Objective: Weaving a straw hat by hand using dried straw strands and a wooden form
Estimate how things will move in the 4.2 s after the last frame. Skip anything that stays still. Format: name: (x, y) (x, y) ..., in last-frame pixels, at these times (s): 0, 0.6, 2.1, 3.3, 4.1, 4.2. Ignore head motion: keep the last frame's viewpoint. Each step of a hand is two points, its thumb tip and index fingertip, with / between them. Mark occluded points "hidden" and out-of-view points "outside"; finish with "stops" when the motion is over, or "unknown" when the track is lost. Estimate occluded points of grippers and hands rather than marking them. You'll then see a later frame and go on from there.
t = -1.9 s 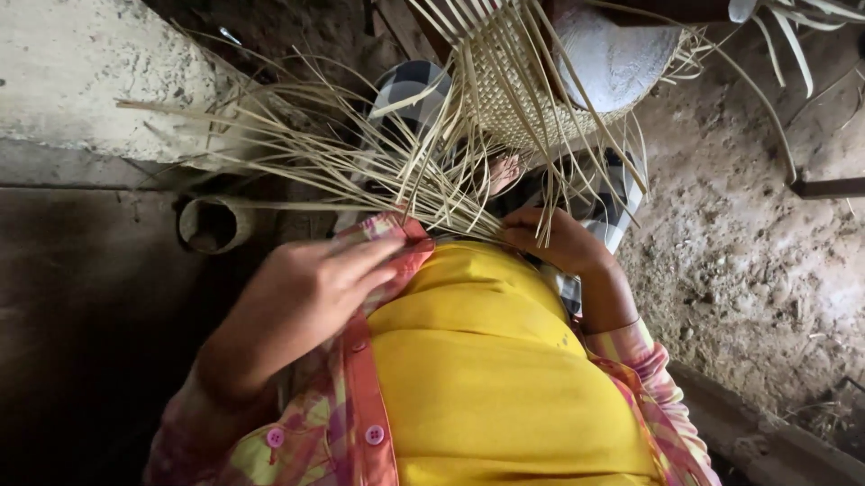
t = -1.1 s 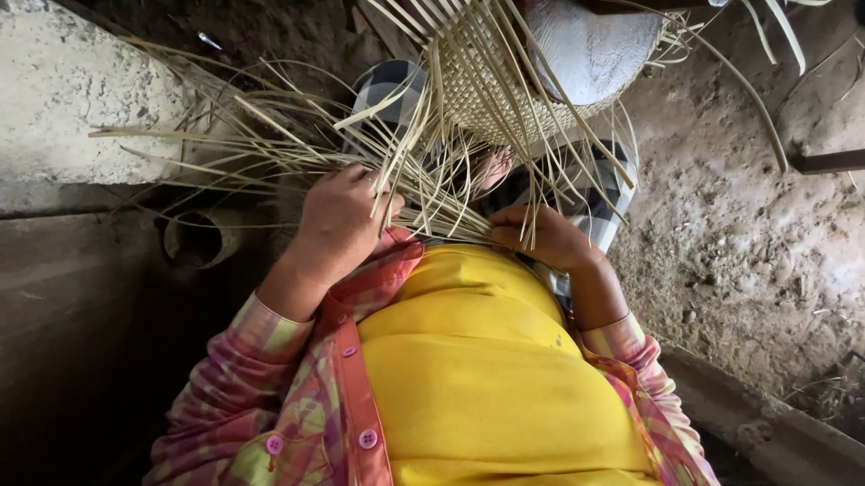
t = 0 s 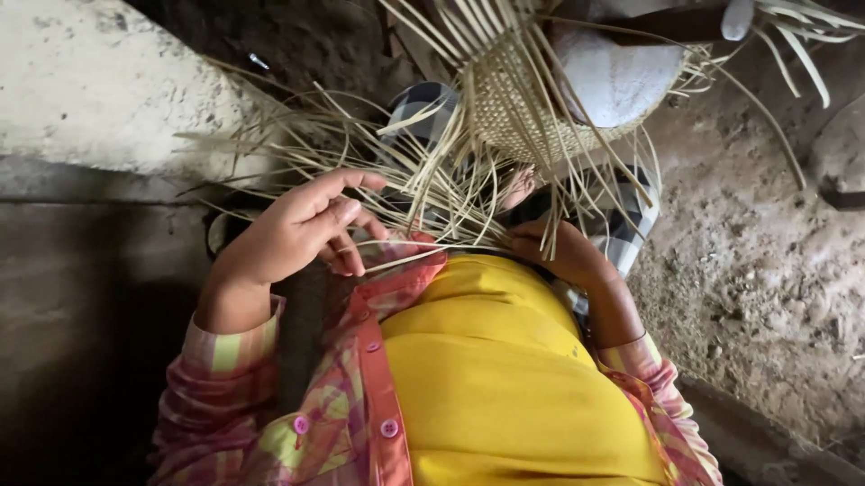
bundle of dried straw strands: (412, 205) (428, 207) (445, 217) stops
single dried straw strand: (399, 262) (336, 248) (598, 115) hidden (537, 43) (511, 64)
left hand: (355, 205)/(383, 184) (242, 257)/(247, 261) (566, 146)/(571, 114) (444, 125)/(449, 110) (501, 11)/outside (453, 15)/(455, 2)
right hand: (508, 243)/(506, 235) (536, 253)/(531, 246) (661, 59)/(657, 65) outside (585, 16)/(559, 35) (609, 10)/(565, 52)

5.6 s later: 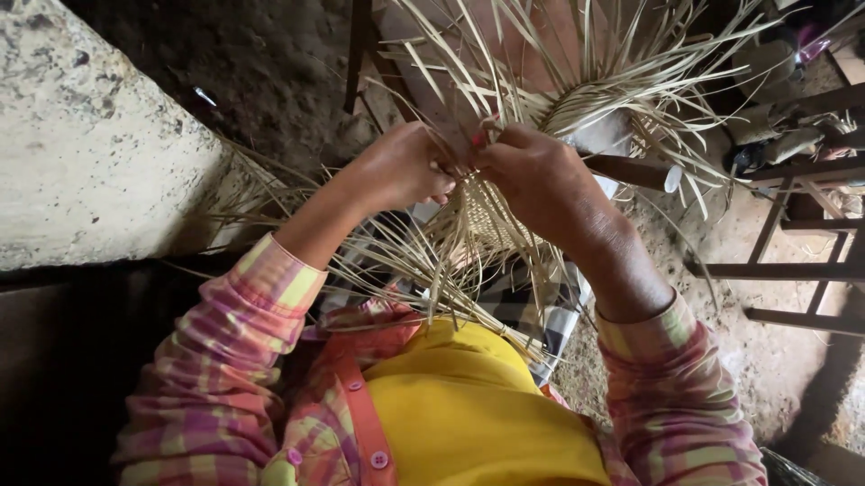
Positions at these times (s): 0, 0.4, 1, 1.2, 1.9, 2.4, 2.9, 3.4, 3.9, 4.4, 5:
partly woven straw hat: (487, 209) (483, 212) (483, 212) (481, 215) (488, 217) (492, 197) (492, 191) (488, 197) (488, 202) (491, 201) (506, 196)
left hand: (458, 179)/(466, 174) (458, 179)/(461, 187) (454, 177)/(455, 181) (455, 169)/(449, 165) (472, 180)/(469, 163) (464, 179)/(460, 178) (477, 174)/(471, 179) (485, 164)/(487, 166) (483, 167)/(489, 165) (486, 159)/(485, 173) (470, 169)/(474, 167)
right hand: (471, 169)/(467, 170) (464, 168)/(471, 167) (460, 173)/(468, 178) (457, 171)/(468, 175) (498, 150)/(491, 167) (537, 142)/(546, 157) (507, 200)/(521, 197) (506, 192)/(516, 188) (496, 195)/(518, 177) (495, 176)/(494, 169) (536, 144)/(549, 154)

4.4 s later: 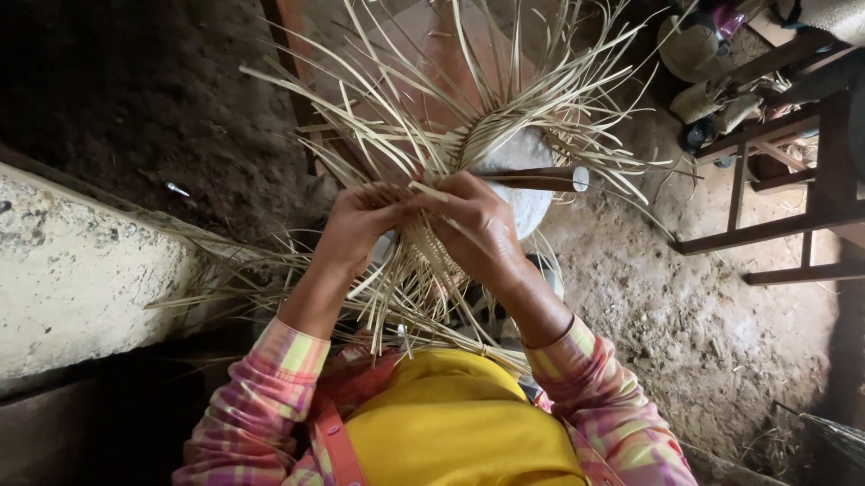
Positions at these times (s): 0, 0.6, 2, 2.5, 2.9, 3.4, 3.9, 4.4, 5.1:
bundle of dried straw strands: (406, 324) (406, 324) (406, 324) (406, 324) (362, 323) (353, 324) (373, 331) (375, 324) (380, 335)
left hand: (413, 197)/(416, 209) (407, 208)/(411, 205) (340, 242)/(348, 235) (350, 326)/(351, 322) (312, 295)/(316, 288) (277, 298)/(284, 289) (362, 350)/(368, 340) (372, 361)/(372, 352) (370, 367)/(371, 355)
right hand: (423, 211)/(418, 205) (437, 179)/(449, 185) unknown

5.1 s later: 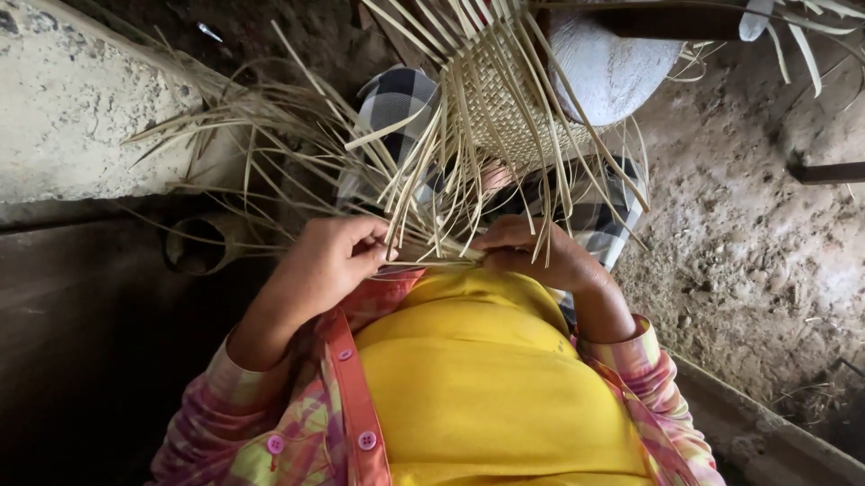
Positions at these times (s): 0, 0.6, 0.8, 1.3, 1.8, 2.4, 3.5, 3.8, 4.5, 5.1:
bundle of dried straw strands: (403, 223) (405, 215) (405, 213) (407, 211) (405, 211) (405, 213) (419, 213) stops
single dried straw strand: hidden hidden hidden hidden hidden (383, 280) (474, 365) (559, 282) (559, 309) (542, 308)
left hand: (388, 257)/(391, 244) (381, 233)/(386, 230) (390, 258)/(386, 254) (401, 264)/(381, 248) (388, 242)/(387, 244) (379, 211)/(376, 215) (457, 304)/(449, 256) unknown
right hand: (485, 265)/(474, 244) (487, 255)/(478, 231) (489, 252)/(479, 230) (488, 253)/(478, 230) (485, 254)/(476, 232) (479, 256)/(474, 236) (460, 325)/(429, 274) (539, 343)/(480, 303) (564, 306)/(563, 326) (567, 296)/(553, 303)

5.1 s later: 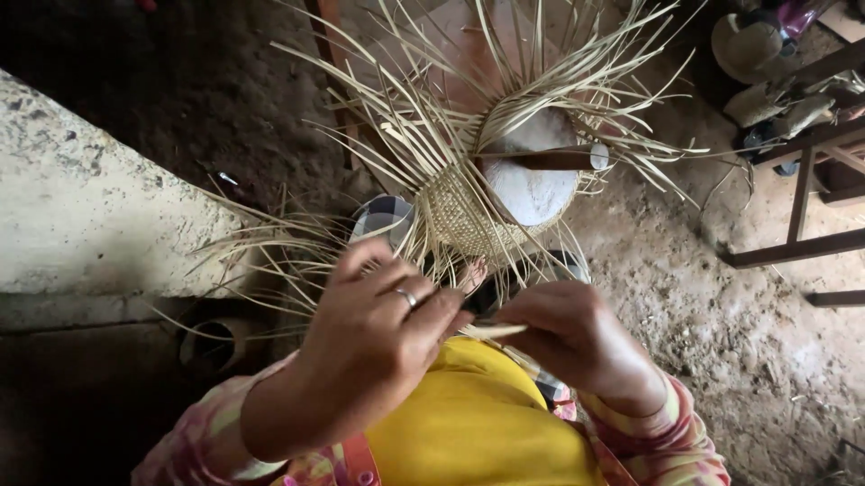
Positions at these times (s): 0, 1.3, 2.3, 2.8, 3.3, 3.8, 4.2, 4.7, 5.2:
single dried straw strand: (487, 331) (460, 251) (508, 289) (462, 258) (341, 134) (386, 233) hidden hidden hidden
left hand: (456, 305)/(452, 291) (410, 248)/(406, 231) (444, 292)/(445, 292) (421, 277)/(417, 256) (309, 203)/(321, 184) (411, 189)/(414, 184) (415, 196)/(411, 199) (420, 195)/(428, 187) (418, 199)/(422, 193)
right hand: (505, 325)/(496, 330) (504, 271)/(493, 265) (486, 270)/(497, 283) (548, 265)/(490, 208) (450, 150)/(430, 159) (441, 178)/(431, 167) (448, 169)/(452, 161) (453, 166)/(456, 158) (551, 102)/(535, 135)

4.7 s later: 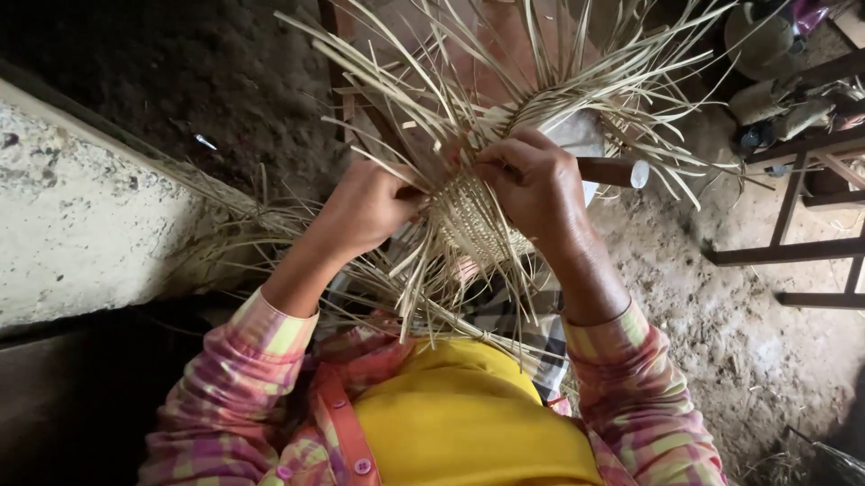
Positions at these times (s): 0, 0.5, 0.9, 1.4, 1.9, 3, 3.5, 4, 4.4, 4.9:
partly woven straw hat: (470, 209) (473, 211) (477, 212) (467, 221) (459, 226) (468, 228) (466, 230) (468, 232) (473, 213) (461, 220)
left hand: (434, 198)/(443, 188) (432, 202)/(435, 193) (437, 199)/(433, 209) (437, 197)/(435, 209) (429, 206)/(433, 201) (429, 203)/(430, 202) (426, 195)/(425, 182) (437, 200)/(433, 196) stops
right hand: (473, 166)/(477, 158) (599, 110)/(576, 146) (530, 126)/(536, 121) (438, 188)/(451, 170) (452, 178)/(458, 180) (432, 192)/(448, 189) (427, 183)/(445, 186) (433, 169)/(449, 185) (481, 160)/(490, 161) (467, 202)/(480, 191)

